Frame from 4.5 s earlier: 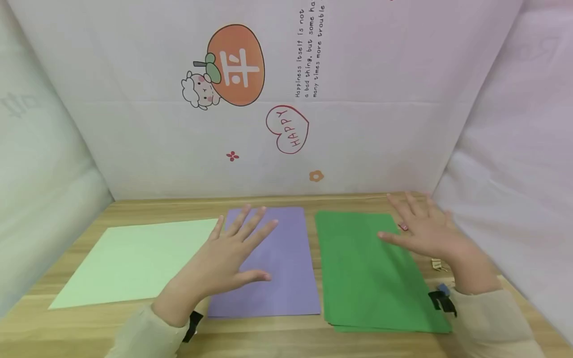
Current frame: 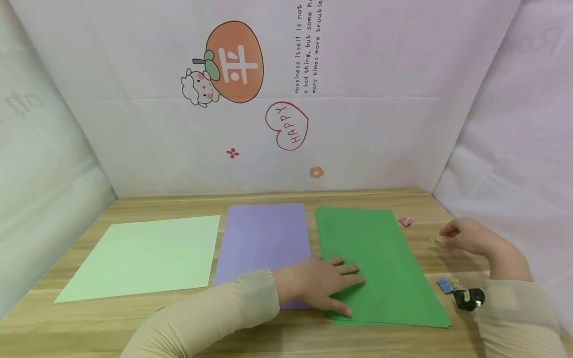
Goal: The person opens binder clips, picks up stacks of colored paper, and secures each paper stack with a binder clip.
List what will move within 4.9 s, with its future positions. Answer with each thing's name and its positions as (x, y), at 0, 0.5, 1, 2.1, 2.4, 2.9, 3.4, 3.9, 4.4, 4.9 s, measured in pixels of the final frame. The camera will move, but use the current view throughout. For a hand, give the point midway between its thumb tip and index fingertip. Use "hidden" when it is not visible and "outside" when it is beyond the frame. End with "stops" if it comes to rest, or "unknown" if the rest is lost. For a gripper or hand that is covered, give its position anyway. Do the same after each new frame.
dark green paper stack: (371, 262) (371, 262) (371, 262) (370, 261) (370, 262) (373, 263) (372, 267) (372, 268) (367, 248) (362, 222)
yellow binder clip: (437, 241) (432, 235) (431, 230) (433, 224) (432, 224) (431, 226) (432, 227) (431, 226) (434, 214) (432, 206)
left hand: (364, 297) (356, 271) (344, 256) (352, 245) (349, 242) (352, 243) (337, 248) (331, 244) (332, 232) (320, 217)
right hand: (450, 240) (441, 234) (440, 227) (443, 222) (442, 222) (441, 224) (443, 224) (442, 221) (442, 213) (443, 203)

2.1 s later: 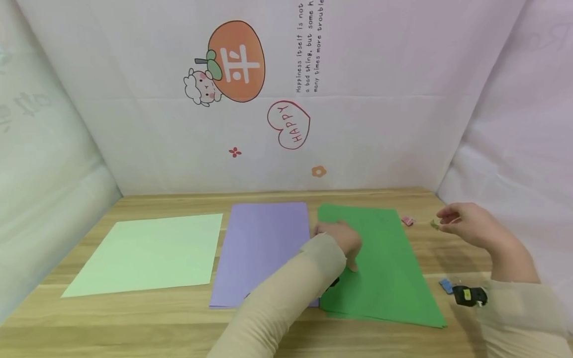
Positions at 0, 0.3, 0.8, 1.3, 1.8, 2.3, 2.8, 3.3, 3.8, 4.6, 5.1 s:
dark green paper stack: (372, 261) (371, 261) (375, 263) (374, 266) (373, 267) (368, 247) (363, 221) (341, 205) (318, 190) (295, 181) (301, 190)
yellow binder clip: (435, 224) (435, 224) (433, 226) (434, 227) (433, 226) (436, 213) (435, 205) (418, 190) (393, 175) (360, 172) (359, 175)
left hand: (353, 245) (351, 241) (353, 242) (338, 247) (332, 243) (333, 231) (322, 216) (300, 209) (274, 197) (254, 192) (256, 194)
right hand: (446, 221) (445, 222) (444, 224) (446, 223) (445, 221) (445, 213) (445, 202) (429, 191) (407, 174) (371, 168) (371, 171)

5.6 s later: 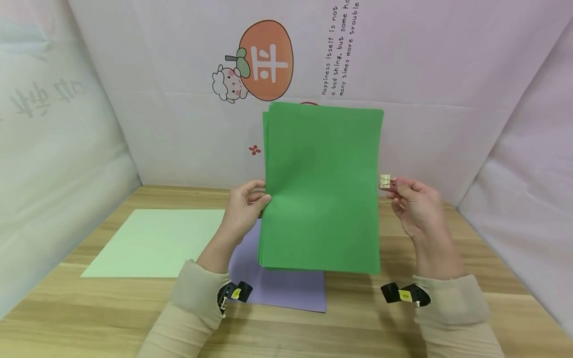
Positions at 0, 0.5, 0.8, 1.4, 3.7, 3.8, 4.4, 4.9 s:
dark green paper stack: (322, 188) (322, 187) (322, 187) (322, 183) (382, 213) (382, 216) (379, 244) (381, 262)
yellow binder clip: (385, 182) (380, 183) (382, 184) (376, 181) hidden (430, 209) (419, 232) (417, 247)
left hand: (277, 192) (277, 193) (277, 193) (277, 191) (338, 213) (340, 216) (342, 234) (346, 245)
right hand: (400, 178) (395, 180) (396, 180) (388, 180) unknown

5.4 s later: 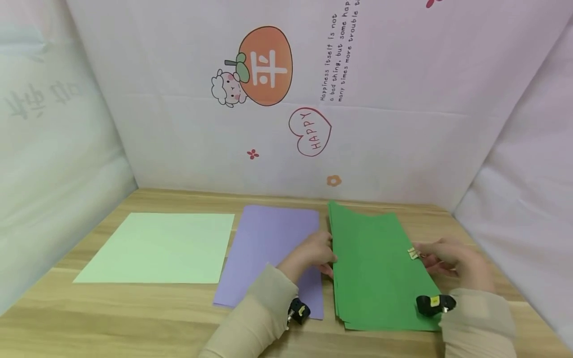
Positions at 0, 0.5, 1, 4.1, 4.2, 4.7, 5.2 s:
blue binder clip: hidden hidden hidden (448, 279) (440, 269) (416, 246) (397, 232)
left hand: (340, 249) (340, 245) (339, 246) (292, 284) (290, 283) (279, 268) (263, 244)
right hand: (422, 255) (427, 255) (440, 233) (460, 274) (453, 268) (427, 243) (406, 229)

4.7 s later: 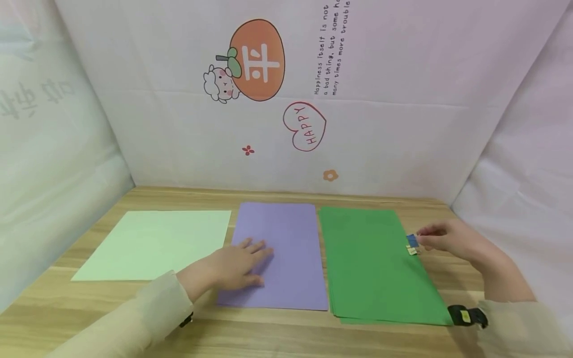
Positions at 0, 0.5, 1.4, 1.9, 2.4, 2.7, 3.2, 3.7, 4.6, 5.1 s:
purple paper stack: (276, 253) (276, 253) (273, 253) (274, 252) (279, 254) (271, 254) (270, 253) (274, 233) (273, 189) (276, 189)
blue binder clip: (412, 241) (392, 227) (370, 215) (380, 212) (382, 210) (383, 209) (384, 206) (390, 189) (376, 181) (356, 186)
left hand: (274, 264) (259, 241) (259, 234) (259, 231) (251, 242) (244, 240) (244, 236) (244, 219) (238, 189) (241, 189)
right hand: (423, 237) (401, 223) (382, 212) (390, 209) (393, 208) (394, 206) (398, 201) (402, 185) (390, 176) (369, 182)

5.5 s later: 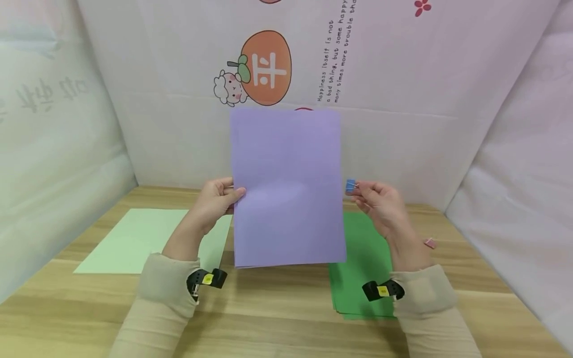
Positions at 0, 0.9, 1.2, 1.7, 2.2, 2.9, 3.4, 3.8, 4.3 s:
purple paper stack: (288, 188) (292, 191) (292, 191) (293, 191) (294, 192) (285, 203) (283, 215) (279, 226) (276, 239)
blue binder clip: (350, 187) (348, 193) (349, 192) (348, 192) (342, 194) (331, 201) (328, 211) (322, 220) (316, 231)
left hand: (252, 187) (256, 190) (256, 190) (257, 190) (258, 191) (251, 199) (250, 210) (248, 218) (247, 226)
right hand: (362, 185) (360, 190) (361, 190) (359, 190) (355, 191) (341, 197) (337, 209) (331, 219) (325, 231)

